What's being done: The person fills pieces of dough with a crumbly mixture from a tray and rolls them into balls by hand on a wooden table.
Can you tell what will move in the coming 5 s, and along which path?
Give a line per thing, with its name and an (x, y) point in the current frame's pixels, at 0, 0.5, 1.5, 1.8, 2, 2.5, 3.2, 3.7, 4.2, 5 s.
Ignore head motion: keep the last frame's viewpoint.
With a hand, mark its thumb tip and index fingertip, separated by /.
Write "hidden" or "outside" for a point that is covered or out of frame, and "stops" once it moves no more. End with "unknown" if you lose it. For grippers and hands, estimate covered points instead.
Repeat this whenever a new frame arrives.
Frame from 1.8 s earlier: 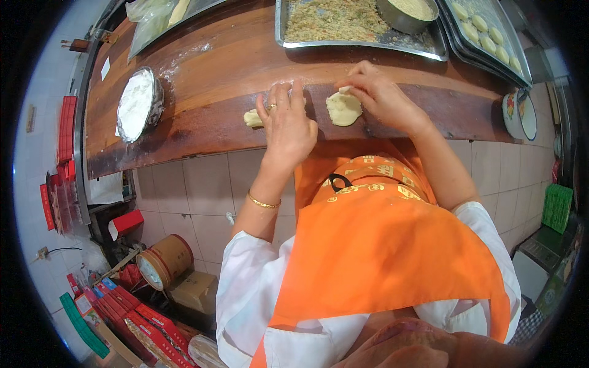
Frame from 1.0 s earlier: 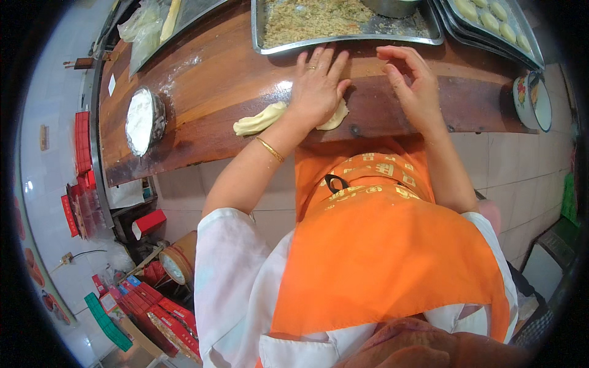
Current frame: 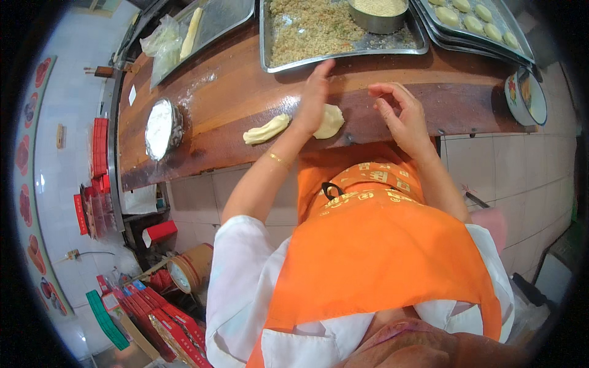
round dough piece (wrapper / filled bun): (328, 121) (327, 121) (308, 121) (305, 126) (306, 128) (310, 131) (313, 118) (301, 66) (295, 56) (284, 38)
handful of crumbly filling: hidden hidden hidden hidden hidden (320, 27) (333, 7) (331, 16) (318, 23) (297, 36)
left hand: (335, 85)/(332, 61) (326, 121)/(324, 112) (315, 116)/(326, 104) (311, 120)/(322, 107) (310, 122)/(322, 108) (313, 121)/(324, 108) (316, 108)/(324, 97) (299, 55)/(309, 49) (295, 30)/(307, 25) (270, 31)/(295, 17)
right hand: (380, 101)/(374, 89) (362, 85)/(356, 79) (300, 47)/(309, 34) (311, 14)/(324, 15) (308, 2)/(307, 18) (307, 6)/(309, 19) outside/(319, 1) outside/(324, 14) (308, 38)/(299, 26) (300, 41)/(300, 32)

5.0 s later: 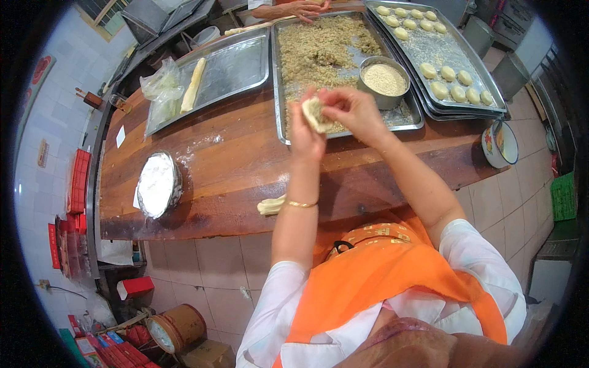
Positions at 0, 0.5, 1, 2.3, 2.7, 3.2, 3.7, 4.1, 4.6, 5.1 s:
round dough piece (wrapper / filled bun): (315, 114) (324, 124) (332, 120) (339, 138) (344, 134) (360, 133) (372, 148) (379, 157) (377, 163) (380, 162)
handful of crumbly filling: (319, 111) (324, 123) hidden hidden (345, 134) hidden hidden hidden hidden hidden
left hand: (292, 101)/(318, 91) (301, 107)/(312, 110) (311, 103)/(328, 101) (320, 120)/(330, 120) (322, 120)/(341, 110) (339, 131)/(354, 121) (351, 139)/(367, 131) (356, 146)/(373, 139) (361, 151)/(375, 146) (367, 150)/(380, 146)
right hand: (324, 117)/(324, 108) (330, 106)/(331, 74) (329, 108)/(322, 96) (332, 148)/(321, 117) (336, 157)/(330, 112) (353, 130)/(346, 106) (359, 148)/(348, 138) (369, 151)/(347, 143) (376, 152)/(350, 149) (385, 145)/(357, 148)

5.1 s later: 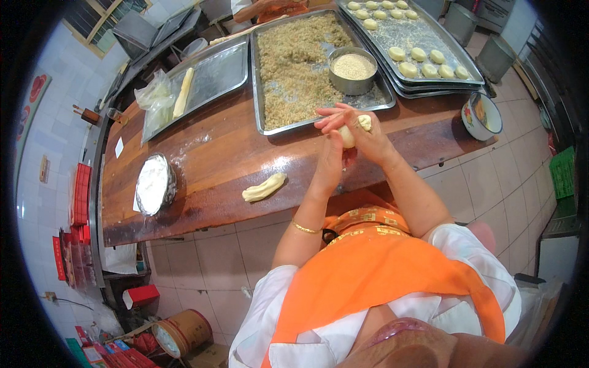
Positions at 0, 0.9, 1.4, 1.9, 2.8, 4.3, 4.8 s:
round dough piece (wrapper / filled bun): (347, 137) (348, 138) (348, 144) (337, 144) (332, 140) (319, 159) (318, 162)
small dough scrap: (364, 122) (371, 122) (367, 125) (355, 125) (352, 127) (353, 141) (353, 141)
left hand: (332, 127)/(349, 124) (337, 134)/(350, 127) (344, 140)/(346, 134) (332, 133)/(335, 130) (317, 130)/(330, 125) (329, 157)/(325, 147) (316, 129)/(320, 126)
right hand: (345, 118)/(323, 127) (358, 109)/(325, 129) (357, 111)/(323, 138) (338, 127)/(346, 127) (344, 133)/(347, 129) (368, 144)/(366, 139) (373, 146)/(370, 143)

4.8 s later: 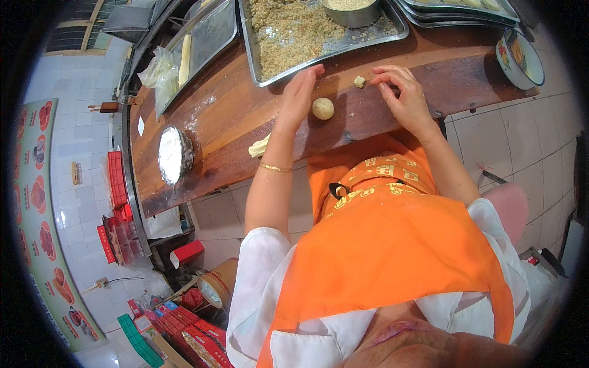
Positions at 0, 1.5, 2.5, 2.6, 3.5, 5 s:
round dough piece (wrapper / filled bun): (322, 109) (327, 113) (327, 110) (327, 110) (329, 113) (323, 123)
left hand: (313, 73)/(321, 68) (345, 64)/(347, 56) (294, 93)/(298, 84) (307, 79)/(310, 71) (334, 119)/(320, 107) (348, 90)/(347, 61)
right hand: (383, 86)/(379, 83) (396, 94)/(392, 91) (386, 98)/(381, 96) (383, 100)/(377, 97) (378, 101)/(372, 99) (387, 100)/(380, 98)

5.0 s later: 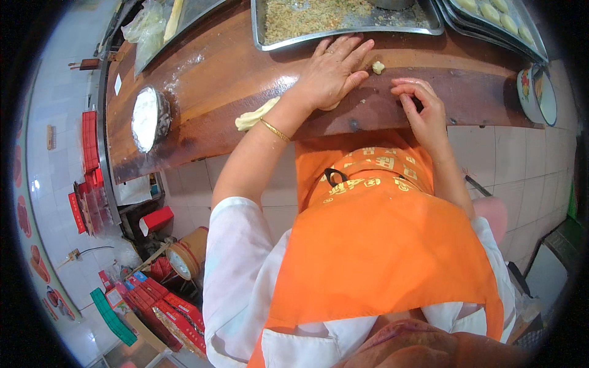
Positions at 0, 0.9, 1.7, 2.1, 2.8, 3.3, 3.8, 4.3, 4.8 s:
round dough piece (wrapper / filled bun): (329, 104) (326, 97) (330, 99) (315, 80) (397, 40) hidden (509, 15) (511, 17) hidden
left hand: (363, 74)/(370, 42) (315, 86)/(316, 66) (338, 79)/(338, 53) (313, 76)/(320, 65) (335, 74)/(346, 61) (292, 90)/(310, 89) (315, 80)/(329, 82) (319, 83)/(332, 85) (291, 99)/(298, 96)
right hand: (404, 95)/(398, 91) (406, 103)/(399, 98) (408, 109)/(402, 106) (392, 106)/(386, 99) (400, 56)/(392, 21) unknown

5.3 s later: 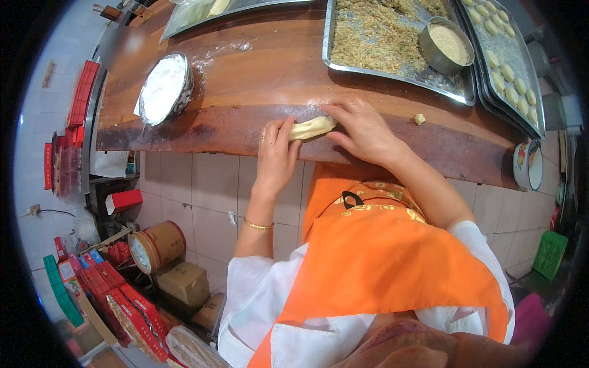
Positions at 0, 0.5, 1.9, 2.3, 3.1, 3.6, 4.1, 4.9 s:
short dough log: (308, 129) (342, 131) (364, 118) (414, 135) (334, 122) (320, 117) stops
left hand: (296, 144)/(293, 119) (339, 135)/(340, 118) (385, 121)/(377, 114) (429, 137)/(418, 126) (343, 114)/(334, 112) (370, 134)/(381, 120) (363, 130)/(365, 121) (404, 114)/(407, 92)
right hand: (339, 128)/(335, 111) (349, 142)/(349, 135) (375, 146)/(374, 133) (412, 157)/(414, 153) (386, 151)/(380, 139) (401, 126)/(403, 117) (377, 138)/(374, 130) (448, 126)/(445, 117)

